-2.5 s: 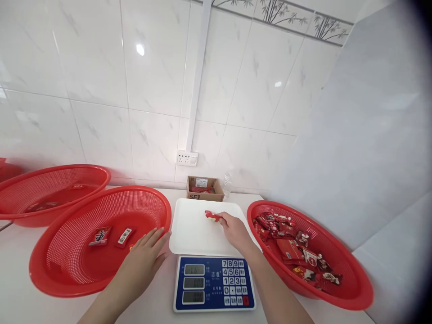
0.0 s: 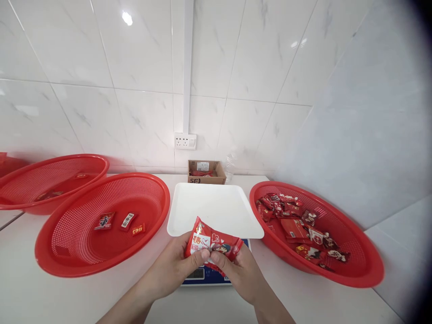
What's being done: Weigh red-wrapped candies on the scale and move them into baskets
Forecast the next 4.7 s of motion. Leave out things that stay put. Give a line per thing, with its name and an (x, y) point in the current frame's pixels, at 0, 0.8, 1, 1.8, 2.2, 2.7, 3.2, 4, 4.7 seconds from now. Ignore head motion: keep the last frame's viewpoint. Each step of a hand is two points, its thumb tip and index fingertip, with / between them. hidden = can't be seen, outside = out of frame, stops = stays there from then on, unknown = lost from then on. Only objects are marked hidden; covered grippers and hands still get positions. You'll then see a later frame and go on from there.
large red candy packet with cartoon couple: (213, 247) (213, 246) (212, 246) (207, 253) (209, 257) (206, 257) stops
left hand: (213, 254)/(218, 241) (212, 252)/(216, 251) (212, 253)/(211, 265) (209, 247)/(204, 247) (212, 258)/(204, 251) (207, 245)/(202, 252) (208, 252)/(202, 254) (211, 263)/(218, 247) (209, 266)/(220, 248)
right hand: (210, 250)/(199, 240) (213, 252)/(208, 262) (213, 253)/(209, 266) (213, 260)/(201, 259) (212, 247)/(200, 248) (209, 249)/(207, 257) (211, 247)/(201, 252) (209, 250)/(196, 248) (207, 251)/(196, 246)

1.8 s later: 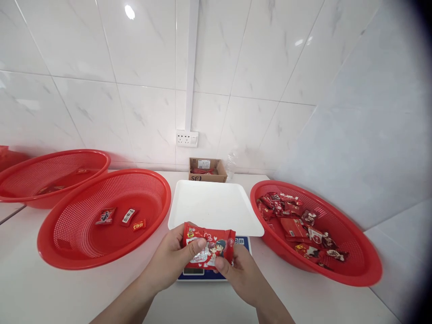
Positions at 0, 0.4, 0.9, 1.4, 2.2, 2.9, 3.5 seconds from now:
left hand: (210, 243)/(206, 243) (213, 253)/(206, 247) (209, 241)/(203, 248) (209, 248)/(203, 249) (213, 259)/(219, 243) (210, 261)/(221, 245) (210, 249)/(217, 240)
right hand: (214, 255)/(202, 254) (213, 243)/(201, 244) (211, 244)/(208, 253) (212, 243)/(202, 248) (210, 246)/(197, 244) (209, 246)/(197, 242) (209, 251)/(198, 250)

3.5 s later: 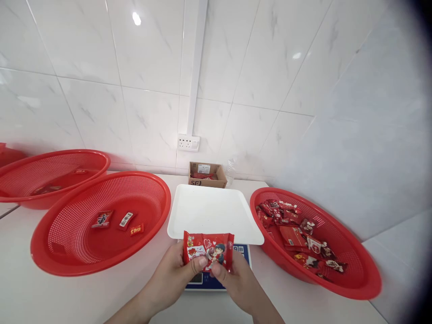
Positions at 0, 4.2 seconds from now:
large red candy packet with cartoon couple: (208, 252) (116, 234)
left hand: (211, 257)/(219, 248) (161, 244)/(157, 223)
right hand: (210, 260)/(198, 258) (240, 205)/(237, 202)

